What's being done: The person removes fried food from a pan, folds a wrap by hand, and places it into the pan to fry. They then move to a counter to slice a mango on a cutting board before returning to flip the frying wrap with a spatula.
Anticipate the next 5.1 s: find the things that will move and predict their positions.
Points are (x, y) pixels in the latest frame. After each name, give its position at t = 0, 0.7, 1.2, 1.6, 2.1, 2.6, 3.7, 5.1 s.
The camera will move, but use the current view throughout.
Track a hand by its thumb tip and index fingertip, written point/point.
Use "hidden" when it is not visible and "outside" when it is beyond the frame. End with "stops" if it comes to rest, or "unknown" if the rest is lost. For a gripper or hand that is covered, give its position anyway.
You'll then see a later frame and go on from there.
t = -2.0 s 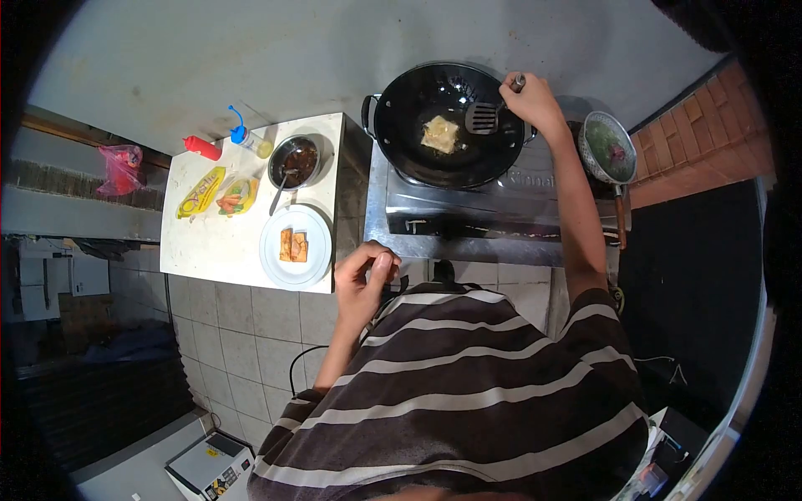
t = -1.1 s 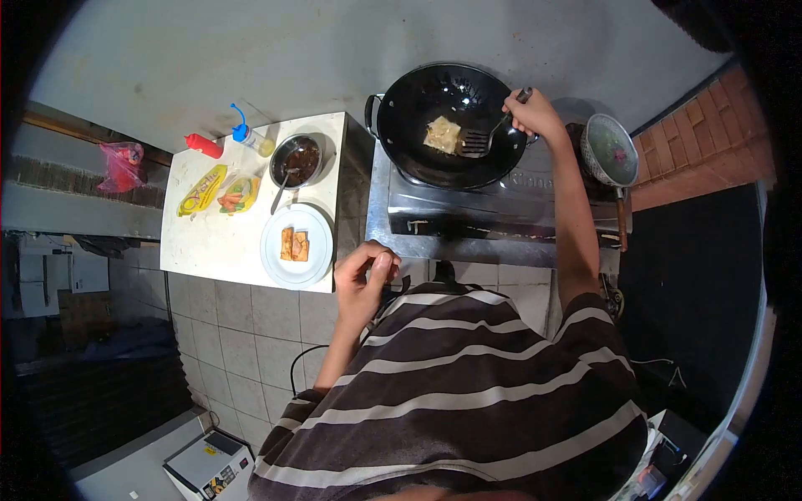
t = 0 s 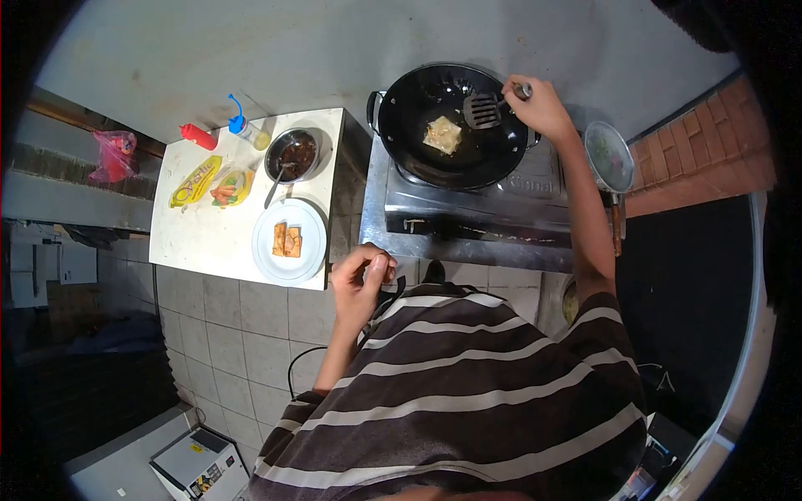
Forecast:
slotted metal spatula: (499, 103) (487, 99) (484, 108) (472, 125) (459, 130) (463, 125) (463, 137) (492, 139)
left hand: (381, 257)/(389, 264) (421, 483)/(435, 483) outside/(425, 475) outside (460, 447)/(462, 460) (367, 488)/(373, 473) (332, 197)/(343, 198) (322, 194)/(332, 196)
right hand: (510, 92)/(512, 94) (502, 99)/(500, 97) (506, 101)/(500, 104) (486, 122)/(483, 121) (476, 132)/(472, 125) (481, 135)/(479, 129) (492, 134)/(485, 136) (517, 122)/(516, 139)

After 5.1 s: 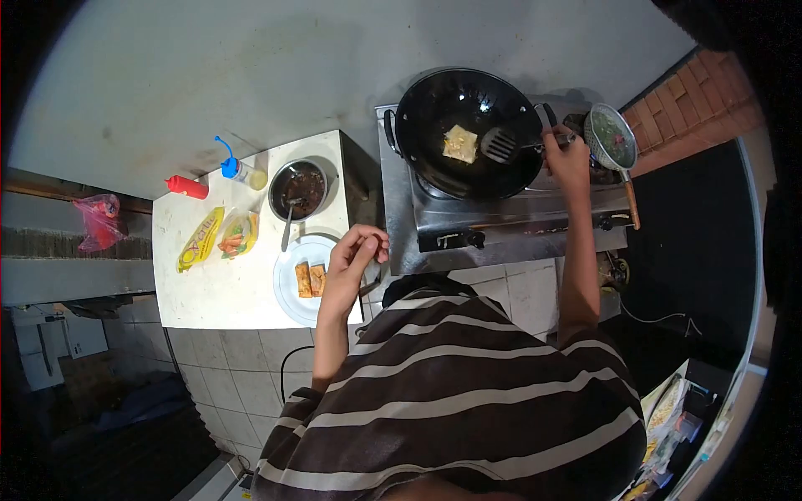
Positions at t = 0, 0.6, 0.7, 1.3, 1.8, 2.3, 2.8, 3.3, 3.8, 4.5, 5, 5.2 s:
slotted metal spatula: (524, 147) (524, 138) (523, 139) (509, 133) (501, 129) (494, 121) (456, 105) (465, 97) (486, 118) (484, 118) (477, 116) (475, 114)
folded pale square wrap: (460, 144) (460, 144) (460, 144) (458, 142) (449, 139) (449, 135) (436, 134) (459, 143) (470, 139) stops
left hand: (377, 238)/(386, 238) (363, 252)/(373, 251) (364, 251)/(375, 250) (361, 242)/(371, 243) (366, 237)/(376, 238) (365, 244)/(375, 244) (368, 244)/(379, 245) (361, 243)/(372, 244) (370, 233)/(381, 234) stops
right hand: (547, 127)/(546, 143) (535, 112)/(543, 123) (532, 111)/(542, 124) (525, 111)/(529, 122) (519, 113)/(517, 122) (506, 99)/(512, 112) (450, 80)/(462, 84) (468, 72)/(477, 76) (500, 98)/(508, 107) (493, 94)/(505, 105) (485, 91)/(496, 102) (486, 90)/(496, 101)

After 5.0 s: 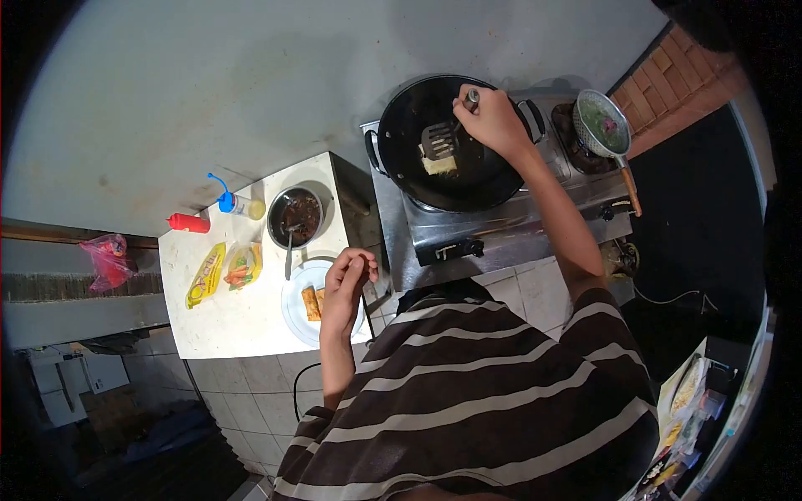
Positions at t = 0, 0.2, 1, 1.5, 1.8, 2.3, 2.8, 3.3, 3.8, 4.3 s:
slotted metal spatula: (454, 128) (452, 126) (459, 128) (460, 129) (476, 142) (475, 150) (501, 122) (492, 116) (502, 113) (490, 123)
right hand: (459, 101)/(472, 110) (459, 100)/(472, 109) (466, 104)/(480, 114) (472, 111)/(484, 119) (500, 130)/(497, 138) (493, 137)/(494, 151) (517, 114)/(518, 121) (506, 107)/(509, 112) (516, 109)/(520, 112) (505, 116)/(509, 120)

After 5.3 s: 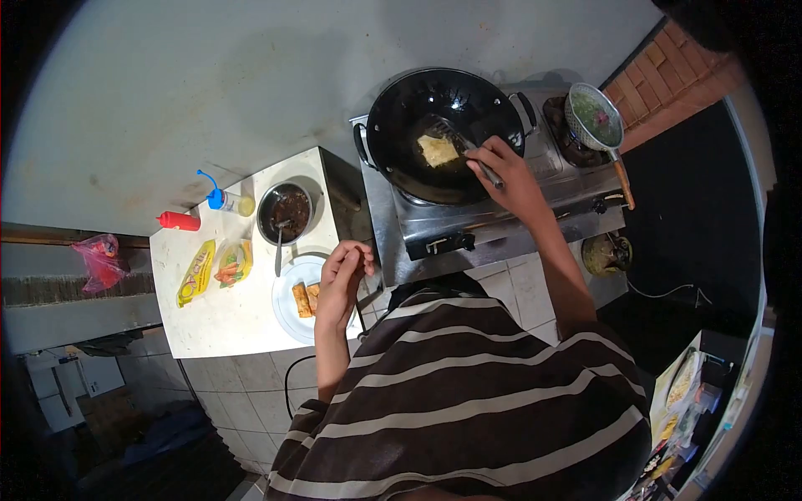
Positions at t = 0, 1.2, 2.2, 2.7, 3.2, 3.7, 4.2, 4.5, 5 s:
slotted metal spatula: (465, 145) (464, 157) (477, 123) (475, 137) (470, 147) (470, 154) (485, 141) (497, 134) (491, 144)
left hand: (357, 250)/(368, 251) (356, 261)/(368, 262) (359, 265)/(370, 264) (354, 265)/(366, 267) (357, 261)/(368, 263) (364, 260)/(376, 260) (362, 266)/(374, 266) (361, 272)/(373, 271) (356, 277)/(368, 276)
right hand: (474, 167)/(474, 156) (478, 191)/(472, 173) (496, 136)/(493, 135) (497, 148)/(494, 148) (489, 173)/(487, 163) (484, 187)/(483, 173) (500, 165)/(500, 159) (511, 145)/(515, 141) (502, 144)/(509, 145)

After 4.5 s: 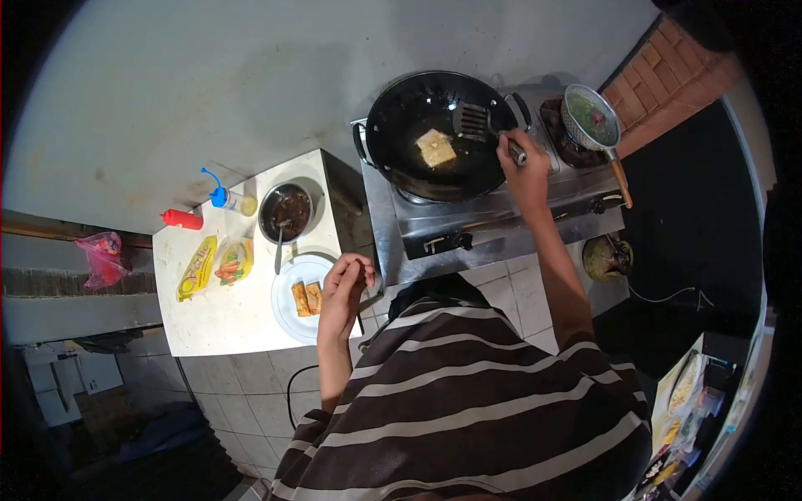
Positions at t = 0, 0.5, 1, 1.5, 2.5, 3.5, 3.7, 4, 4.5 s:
slotted metal spatula: (490, 130) (485, 140) (488, 139) (489, 140) (489, 124) (488, 137) (491, 126) (487, 132) (469, 144)
left hand: (356, 263)/(368, 263) (351, 267)/(364, 268) (348, 267)/(361, 266) (347, 264)/(359, 265) (341, 265)/(352, 262) (339, 271)/(352, 272) (342, 272)/(354, 271) (350, 262)/(361, 261) (348, 258)/(360, 259)
right hand: (504, 141)/(508, 136) (496, 140)/(502, 141) (495, 140)/(501, 140) (493, 140)/(502, 138) (499, 119)/(507, 121) (493, 124)/(501, 123) (505, 113)/(512, 117) (508, 114)/(512, 123) (489, 128)/(487, 144)

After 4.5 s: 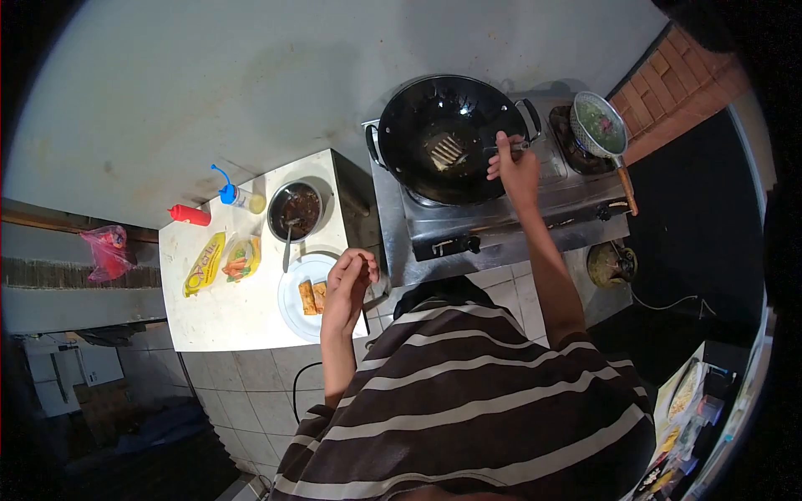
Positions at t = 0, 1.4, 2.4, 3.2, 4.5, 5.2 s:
slotted metal spatula: (480, 149) (471, 144) (491, 152) (497, 140) (462, 180) (462, 180)
left hand: (360, 258)/(371, 259) (361, 259)/(373, 259) (365, 250)/(377, 251) (389, 230)/(401, 233) (421, 254)/(427, 261) (590, 379)/(589, 382)
right hand: (500, 134)/(498, 149) (488, 147)/(491, 145) (491, 165)/(496, 164) (501, 155)/(504, 151) (550, 204)/(557, 202) (606, 404)/(604, 400)

